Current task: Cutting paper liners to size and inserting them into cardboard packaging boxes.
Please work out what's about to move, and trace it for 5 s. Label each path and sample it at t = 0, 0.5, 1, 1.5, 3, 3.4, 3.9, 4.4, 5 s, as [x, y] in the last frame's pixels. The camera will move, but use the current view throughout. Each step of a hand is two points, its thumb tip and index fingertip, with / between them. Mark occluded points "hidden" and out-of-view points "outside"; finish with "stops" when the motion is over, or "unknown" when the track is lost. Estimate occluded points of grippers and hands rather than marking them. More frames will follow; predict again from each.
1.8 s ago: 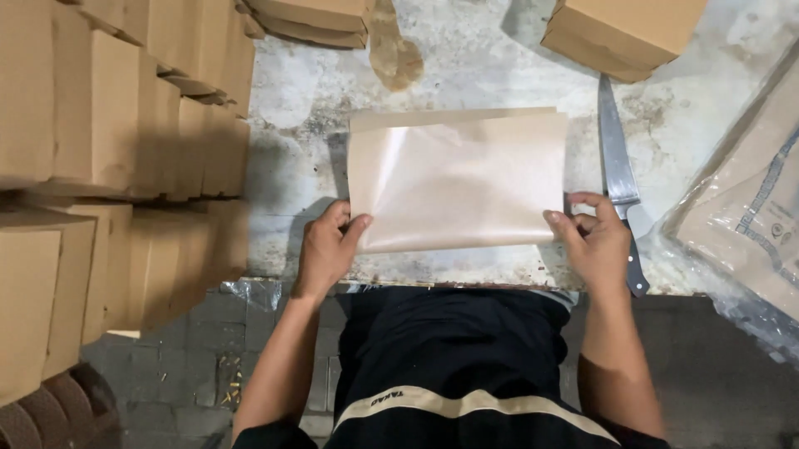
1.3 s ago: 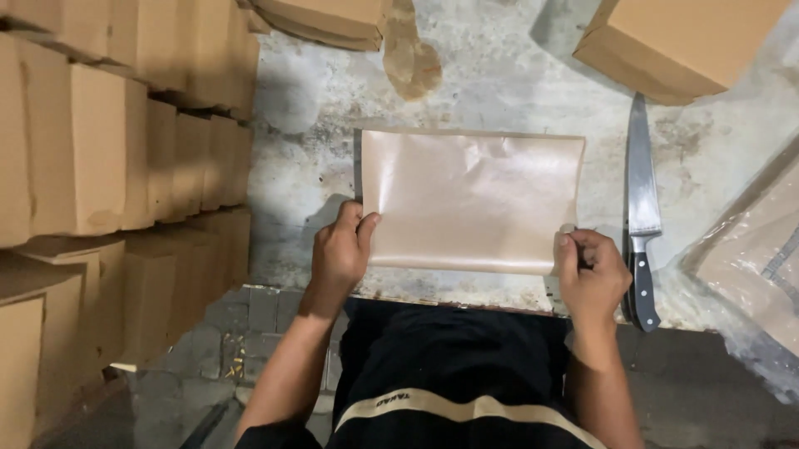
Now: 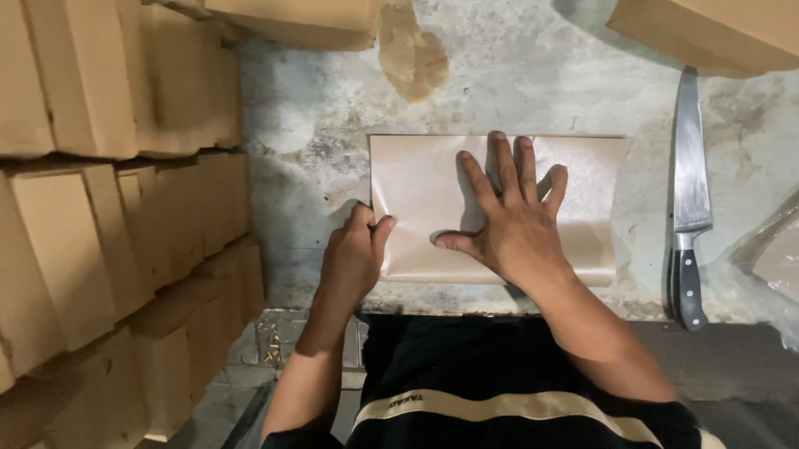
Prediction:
glossy brown paper liner: [494, 208] [494, 207] [492, 206] [489, 204] [491, 212] [494, 213] [498, 208] [466, 199] [482, 201]
left hand: [391, 222]/[373, 236] [390, 223]/[373, 236] [391, 223]/[372, 239] [446, 235]/[437, 177] [456, 282]/[431, 173] [474, 282]/[473, 176] [434, 280]/[410, 183] [383, 284]/[366, 218] [422, 306]/[377, 256]
right hand: [437, 246]/[466, 156] [436, 245]/[463, 153] [437, 244]/[462, 152] [436, 247]/[460, 157] [601, 284]/[660, 227] [491, 281]/[535, 227] [560, 282]/[603, 219] [634, 284]/[654, 233] [512, 304]/[503, 265]

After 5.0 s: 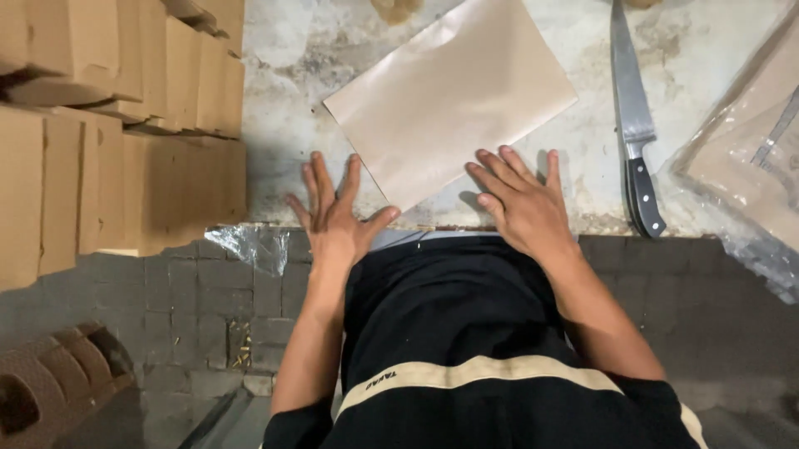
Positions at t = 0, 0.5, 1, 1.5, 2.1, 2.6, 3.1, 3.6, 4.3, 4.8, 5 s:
black-handled kitchen knife: [635, 122] [635, 122] [636, 120] [610, 243] [542, 266] [537, 232] [536, 246] [536, 242] [530, 264] [528, 251] [530, 242]
glossy brown paper liner: [449, 97] [442, 127] [446, 93] [460, 68] [478, 85] [480, 82] [473, 98] [481, 97] [468, 133] [468, 140] [469, 140]
left hand: [395, 212]/[355, 160] [425, 240]/[431, 191] [444, 196]/[452, 187] [470, 159]/[477, 163] [485, 203]/[482, 199] [546, 185]/[547, 121] [541, 210]/[555, 156] [543, 208]/[563, 163] [533, 244]/[546, 190] [521, 184]/[530, 131] [522, 184]/[529, 131]
right hand: [478, 199]/[470, 164] [485, 187]/[493, 151] [623, 183]/[664, 147] [620, 302]/[622, 285] [564, 315]/[568, 290] [546, 284]/[557, 253] [549, 290]/[551, 265] [543, 278]/[546, 266] [539, 304]/[543, 289] [529, 280]/[534, 268] [528, 276]/[534, 263]

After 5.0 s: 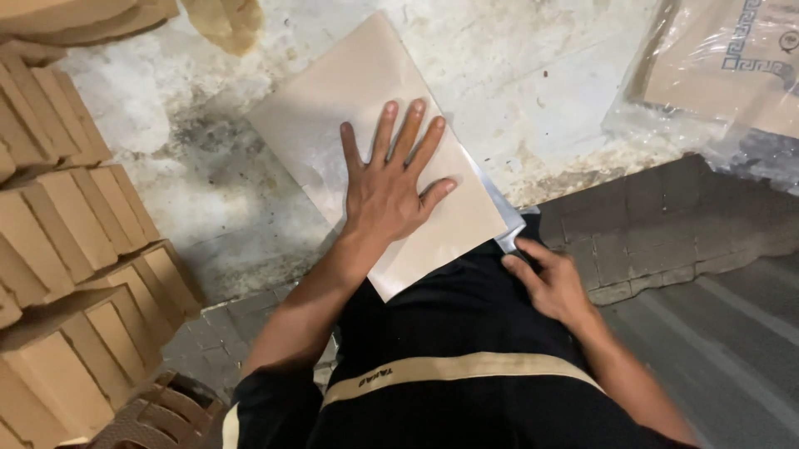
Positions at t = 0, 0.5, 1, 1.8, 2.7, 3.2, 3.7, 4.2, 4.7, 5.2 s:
black-handled kitchen knife: [502, 212] [503, 228] [501, 217] [502, 225] [484, 188] [481, 180] [480, 185] [561, 148] [513, 58] [504, 63]
glossy brown paper liner: [381, 156] [395, 185] [397, 175] [404, 198] [405, 204] [407, 201] [407, 206] [397, 201] [343, 144] [326, 159]
left hand: [457, 183]/[444, 120] [455, 192]/[441, 125] [453, 175]/[439, 109] [449, 184]/[441, 113] [453, 179]/[443, 109] [453, 184]/[447, 114] [451, 188]/[447, 119] [434, 172]/[414, 98] [382, 64]/outside [508, 448]/[527, 332]
right hand: [506, 257]/[509, 240] [508, 281]/[509, 260] [502, 265]/[497, 245] [514, 284]/[508, 265] [485, 259]/[488, 223] [492, 247]/[489, 223] [490, 235]/[489, 231] [547, 219]/[569, 199] [536, 125]/[549, 94] [520, 125]/[544, 82]

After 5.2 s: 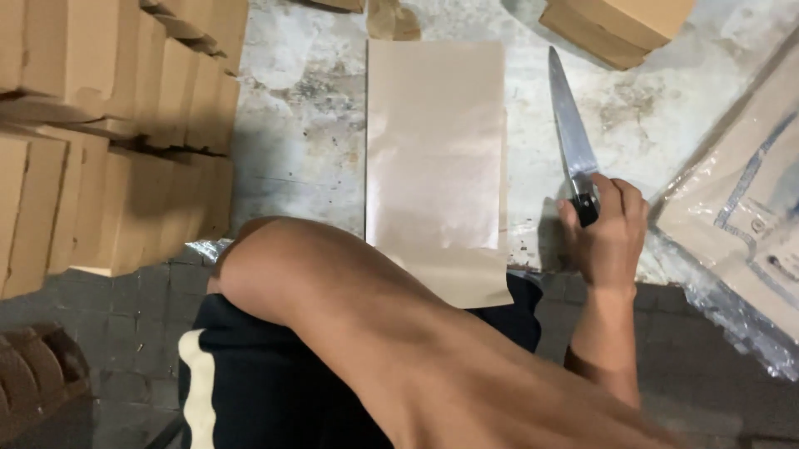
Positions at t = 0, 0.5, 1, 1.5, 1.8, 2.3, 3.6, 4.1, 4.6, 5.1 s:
glossy brown paper liner: [434, 147] [434, 147] [434, 147] [440, 146] [406, 122] [343, 149] [334, 130] stops
brown paper liner: [449, 277] [449, 277] [449, 277] [449, 277] [449, 277] [461, 182] [509, 166] [499, 161] [502, 184] [488, 195]
left hand: [571, 366]/[602, 289] [561, 311]/[560, 232] [416, 128]/[386, 69] [419, 177]/[376, 119] [363, 144]/[329, 101] [313, 164]/[274, 119] [444, 118]/[452, 95] [419, 123]/[443, 122] [418, 168]/[436, 171] [418, 185]/[432, 192]
right hand: [563, 204]/[596, 178] [513, 201]/[532, 174] [502, 147]/[523, 124] [485, 158]/[508, 127] [493, 171]/[524, 135] [491, 175]/[511, 143] [573, 159]/[597, 143] [561, 167]/[565, 139] [559, 222]/[564, 196] [521, 254]/[524, 245]

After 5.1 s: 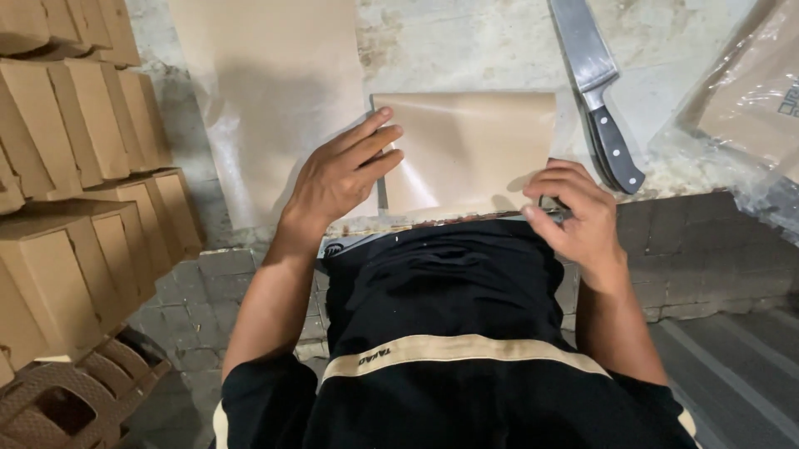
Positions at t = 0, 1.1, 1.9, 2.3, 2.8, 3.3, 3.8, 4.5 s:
brown paper liner: [464, 152] [441, 100] [388, 77] [356, 76] [335, 82] [357, 86] [349, 86] [367, 105]
left hand: [384, 149]/[404, 152] [414, 254]/[429, 186] [383, 160]/[374, 134] [372, 152]/[354, 128] [366, 147]/[367, 123] [402, 162]/[373, 127] [404, 181]/[371, 126] [418, 197]/[443, 164]
right hand: [523, 203]/[526, 190] [502, 218]/[498, 179] [509, 123]/[547, 85] [500, 120]/[524, 102] [493, 118]/[518, 102] [460, 137]/[484, 104] [440, 159]/[450, 108] [452, 194]/[452, 148]

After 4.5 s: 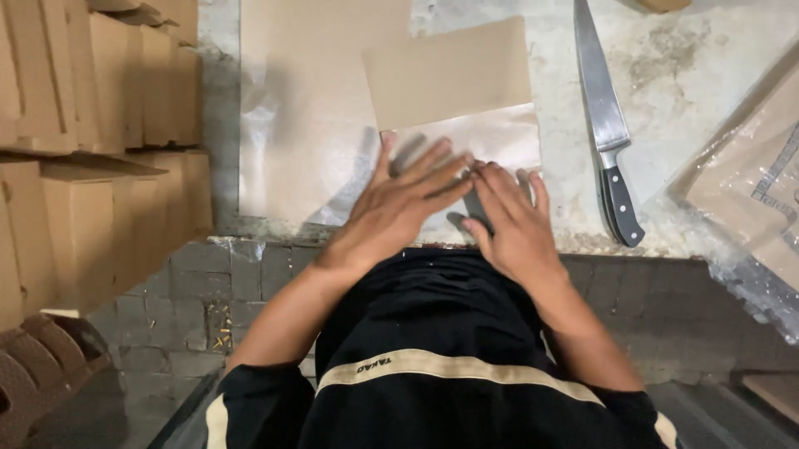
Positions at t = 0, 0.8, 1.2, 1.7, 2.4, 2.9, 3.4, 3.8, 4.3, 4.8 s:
black-handled kitchen knife: [607, 122] [607, 122] [607, 122] [607, 122] [607, 122] [607, 122] [607, 122] [607, 122] [613, 132] [587, 177]
brown paper liner: [454, 112] [461, 137] [465, 192] [471, 197] [460, 181] [458, 177] [464, 178] [460, 182] [464, 152] [474, 153]
left hand: [436, 215]/[466, 189] [412, 258]/[421, 231] [403, 295]/[422, 278] [402, 241]/[414, 223] [402, 213]/[392, 208] [407, 207]/[414, 169] [436, 210]/[442, 173] [422, 229]/[427, 161] [467, 225]/[418, 166] [457, 229]/[461, 191]
right hand: [467, 218]/[476, 176] [495, 256]/[520, 191] [509, 256]/[516, 207] [534, 214]/[523, 213] [526, 205]/[537, 198] [518, 199]/[527, 189] [437, 199]/[441, 152] [476, 219]/[487, 151] [596, 195]/[652, 159] [589, 250]/[603, 212]

